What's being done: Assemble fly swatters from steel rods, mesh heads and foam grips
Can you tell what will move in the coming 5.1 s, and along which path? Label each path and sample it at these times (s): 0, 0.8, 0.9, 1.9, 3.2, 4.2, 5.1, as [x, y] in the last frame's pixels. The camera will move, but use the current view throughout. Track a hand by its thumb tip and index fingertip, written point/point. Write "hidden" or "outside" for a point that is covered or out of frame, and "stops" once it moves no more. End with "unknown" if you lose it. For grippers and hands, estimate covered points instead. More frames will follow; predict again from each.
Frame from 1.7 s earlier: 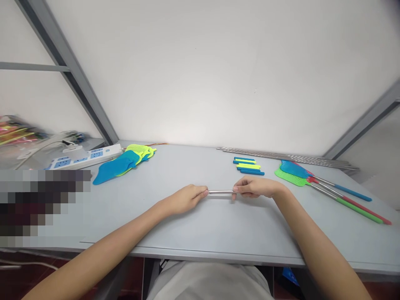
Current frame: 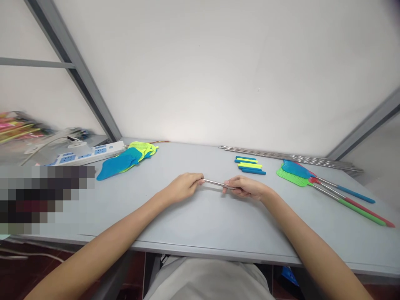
steel rod: [220, 184] [219, 178] [217, 177] [221, 178] [223, 169] stops
blue mesh swatter head: [114, 167] [114, 167] [114, 167] [114, 166] [202, 170] [201, 172] [194, 160]
left hand: [203, 181]/[200, 189] [200, 171]/[203, 174] [195, 166]/[198, 168] [144, 157]/[137, 151] [198, 179]/[204, 170] [201, 185]/[199, 162] [187, 158]/[191, 156]
right hand: [227, 183]/[224, 194] [227, 177]/[224, 189] [228, 177]/[225, 188] [228, 177]/[224, 188] [230, 171]/[225, 179] stops

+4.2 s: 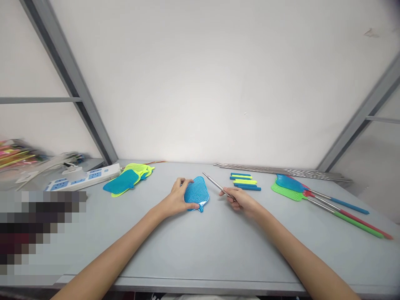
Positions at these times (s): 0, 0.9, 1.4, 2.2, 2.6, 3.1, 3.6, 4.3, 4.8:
steel rod: [220, 188] [221, 187] [220, 188] [228, 185] [237, 176] [223, 188] [218, 191] stops
blue mesh swatter head: [196, 193] [190, 181] [189, 186] [177, 176] [178, 178] [173, 175] [177, 175] stops
left hand: [198, 206]/[196, 182] [184, 178]/[187, 176] [180, 181]/[181, 183] [181, 179]/[178, 177] [183, 180]/[181, 179] [182, 179]/[180, 176] [187, 181]/[188, 176] [188, 181]/[189, 178] [190, 183]/[193, 182]
right hand: [225, 188]/[221, 196] [226, 187]/[221, 195] [225, 187]/[221, 196] [233, 183]/[234, 195] [242, 176]/[243, 187] [230, 185]/[233, 197] [225, 189]/[229, 202] stops

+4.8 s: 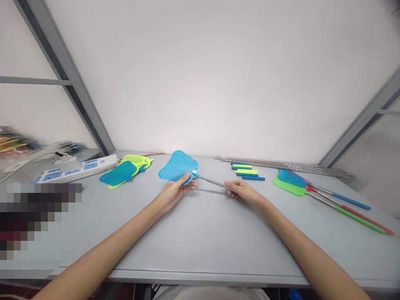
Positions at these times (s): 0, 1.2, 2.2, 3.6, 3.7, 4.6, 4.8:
steel rod: [220, 185] [223, 189] [226, 187] [227, 196] stops
blue mesh swatter head: [179, 167] [178, 165] [183, 175] [189, 187] [190, 187] [188, 185] [188, 184]
left hand: [190, 175]/[194, 174] [191, 176]/[198, 174] [181, 171]/[187, 173] [194, 186]/[195, 182] [194, 187]/[195, 183] [192, 184]/[193, 181] [192, 183]/[192, 181]
right hand: [227, 182]/[231, 195] [227, 184]/[231, 197] [235, 189]/[232, 197] [231, 197]/[233, 207] [231, 198]/[233, 208] [229, 196]/[229, 208] [229, 195]/[229, 207]

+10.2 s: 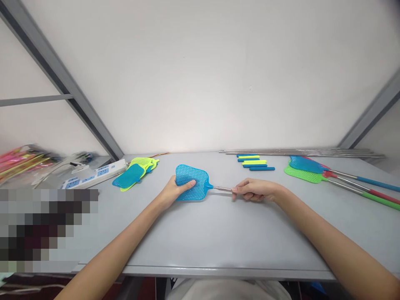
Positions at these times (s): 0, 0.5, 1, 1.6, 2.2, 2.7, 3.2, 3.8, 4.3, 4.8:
steel rod: [231, 190] [230, 190] [230, 189] [232, 190] [232, 191] [230, 189] [230, 189] [231, 190] [232, 190] [241, 185]
right hand: [235, 190]/[234, 200] [234, 190]/[233, 200] [235, 190]/[233, 199] [236, 191]/[235, 200] [237, 190]/[234, 199] [236, 189]/[232, 198] [235, 189]/[233, 198] [235, 189]/[234, 199] [236, 189]/[234, 199] [249, 164]/[249, 165]

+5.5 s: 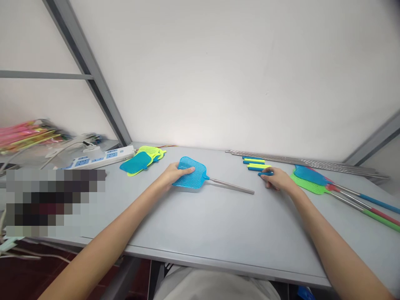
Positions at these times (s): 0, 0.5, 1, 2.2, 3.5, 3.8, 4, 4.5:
steel rod: [231, 186] [221, 186] [222, 189] [221, 180] [212, 187] [214, 189] [212, 195] [209, 201]
blue mesh swatter head: [190, 174] [182, 178] [177, 181] [171, 185] [166, 190] [168, 180] [165, 192] [163, 199]
blue foam grip: [266, 173] [258, 176] [252, 173] [250, 178] [235, 186] [238, 195] [236, 198] [232, 203]
left hand: [195, 169]/[195, 168] [186, 174]/[174, 172] [213, 191]/[214, 188] [207, 181]/[207, 183] [210, 192]/[218, 187] [214, 193]/[223, 193] [221, 199]/[218, 201] [218, 205]/[216, 207]
right hand: [261, 176]/[262, 173] [256, 168]/[253, 170] [257, 166]/[263, 174] [253, 168]/[255, 175] [239, 181]/[242, 191] [239, 193]/[237, 201] [235, 196]/[233, 207] [228, 199]/[229, 213]

